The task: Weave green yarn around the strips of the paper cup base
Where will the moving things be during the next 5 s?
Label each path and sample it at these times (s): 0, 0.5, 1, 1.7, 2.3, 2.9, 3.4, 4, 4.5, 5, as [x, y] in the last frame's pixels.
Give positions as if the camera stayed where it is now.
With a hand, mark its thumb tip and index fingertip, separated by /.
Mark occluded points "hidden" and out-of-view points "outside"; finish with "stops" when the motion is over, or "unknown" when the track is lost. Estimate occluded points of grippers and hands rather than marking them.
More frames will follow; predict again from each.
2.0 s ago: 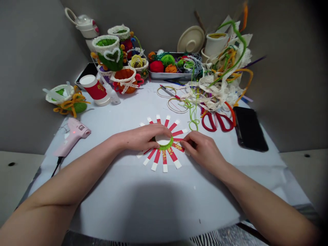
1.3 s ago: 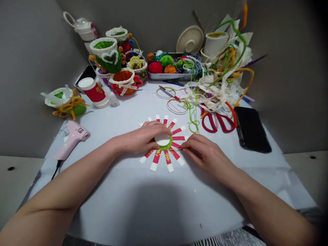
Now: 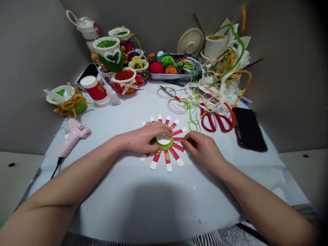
left hand: [161, 146]/[171, 141] [164, 143]/[173, 135] [162, 144]/[171, 139] [162, 144]/[170, 139] [167, 150]/[172, 134] [163, 146]/[171, 137] [164, 149]/[172, 141] [163, 148]/[172, 140] [166, 152]/[174, 137] [160, 144]/[171, 136]
right hand: [183, 141]/[186, 145] [185, 144]/[181, 147] [186, 166]/[192, 177] [186, 152]/[189, 157] [182, 138]/[186, 143] [186, 156]/[183, 162] [188, 169]/[195, 178] [187, 142]/[192, 150] [184, 139]/[188, 145] [188, 145]/[184, 149]

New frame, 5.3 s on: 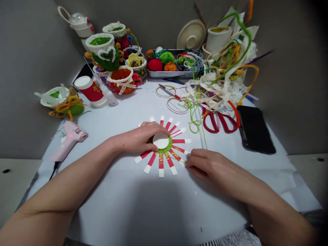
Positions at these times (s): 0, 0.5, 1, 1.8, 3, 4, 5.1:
left hand: [160, 147]/[169, 138] [161, 148]/[170, 138] [161, 148]/[169, 139] [159, 148]/[169, 140] [157, 146]/[172, 141] [159, 147]/[171, 146] [165, 150]/[171, 133]
right hand: [190, 165]/[189, 173] [191, 171]/[194, 180] [188, 163]/[187, 169] [201, 164]/[191, 162] [186, 141]/[178, 142] [193, 163]/[192, 170] [185, 140]/[184, 143]

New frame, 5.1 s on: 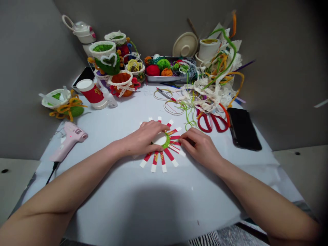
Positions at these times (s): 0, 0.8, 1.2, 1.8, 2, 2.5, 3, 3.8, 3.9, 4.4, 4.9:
left hand: [163, 148]/[169, 133] [156, 146]/[168, 140] [156, 145]/[168, 140] [155, 147]/[168, 140] [163, 147]/[168, 133] [159, 145]/[167, 136] [161, 145]/[166, 137] [161, 149]/[169, 141] [160, 148]/[170, 140] [163, 147]/[169, 134] [159, 149]/[166, 138]
right hand: [181, 139]/[181, 142] [184, 169]/[184, 178] [183, 156]/[184, 162] [177, 139]/[179, 143] [176, 139]/[179, 143] [183, 151]/[178, 154] [181, 169]/[187, 180] [181, 142]/[182, 147] [180, 142]/[182, 147] [180, 142]/[179, 146] [182, 165]/[187, 176]

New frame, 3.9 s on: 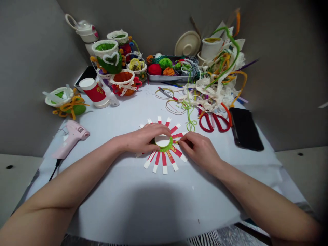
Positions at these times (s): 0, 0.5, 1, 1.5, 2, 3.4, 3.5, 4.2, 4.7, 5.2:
right hand: [181, 141]/[183, 146] [181, 141]/[179, 145] [183, 163]/[188, 175] [189, 157]/[191, 165] [180, 138]/[184, 144] [187, 161]/[190, 169] [187, 157]/[189, 164] [181, 142]/[185, 147] [186, 145]/[182, 147] [189, 154]/[184, 159]

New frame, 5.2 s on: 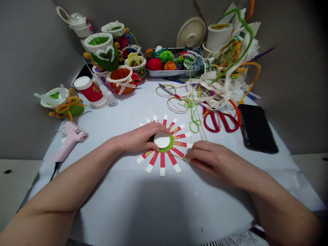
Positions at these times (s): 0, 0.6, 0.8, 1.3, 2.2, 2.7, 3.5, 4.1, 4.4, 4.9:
green yarn strand: [195, 126] [195, 126] [196, 126] [194, 123] [193, 117] [195, 126] [196, 127] [194, 121] stops
right hand: [192, 158]/[186, 163] [194, 174]/[189, 179] [198, 179]/[187, 180] [185, 145]/[189, 150] [181, 137]/[180, 140] [192, 152]/[184, 155] [193, 169]/[193, 177] [184, 137]/[186, 142] [184, 138]/[185, 143] [185, 139]/[183, 142]

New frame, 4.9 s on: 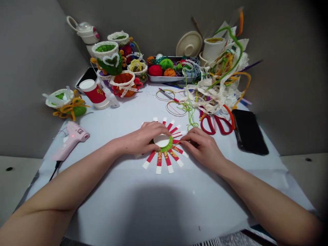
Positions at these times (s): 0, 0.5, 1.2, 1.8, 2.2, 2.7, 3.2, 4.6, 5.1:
left hand: [163, 147]/[171, 139] [160, 147]/[170, 139] [160, 148]/[170, 141] [162, 152]/[171, 141] [167, 152]/[171, 135] [157, 143]/[168, 137] [157, 145]/[168, 139] [156, 148]/[169, 143] [163, 154]/[171, 144]
right hand: [183, 140]/[181, 143] [189, 163]/[185, 168] [190, 159]/[189, 164] [182, 140]/[182, 145] [182, 141]/[183, 144] [185, 157]/[180, 160] [187, 165]/[187, 172] [182, 147]/[186, 152] [178, 139]/[180, 145]

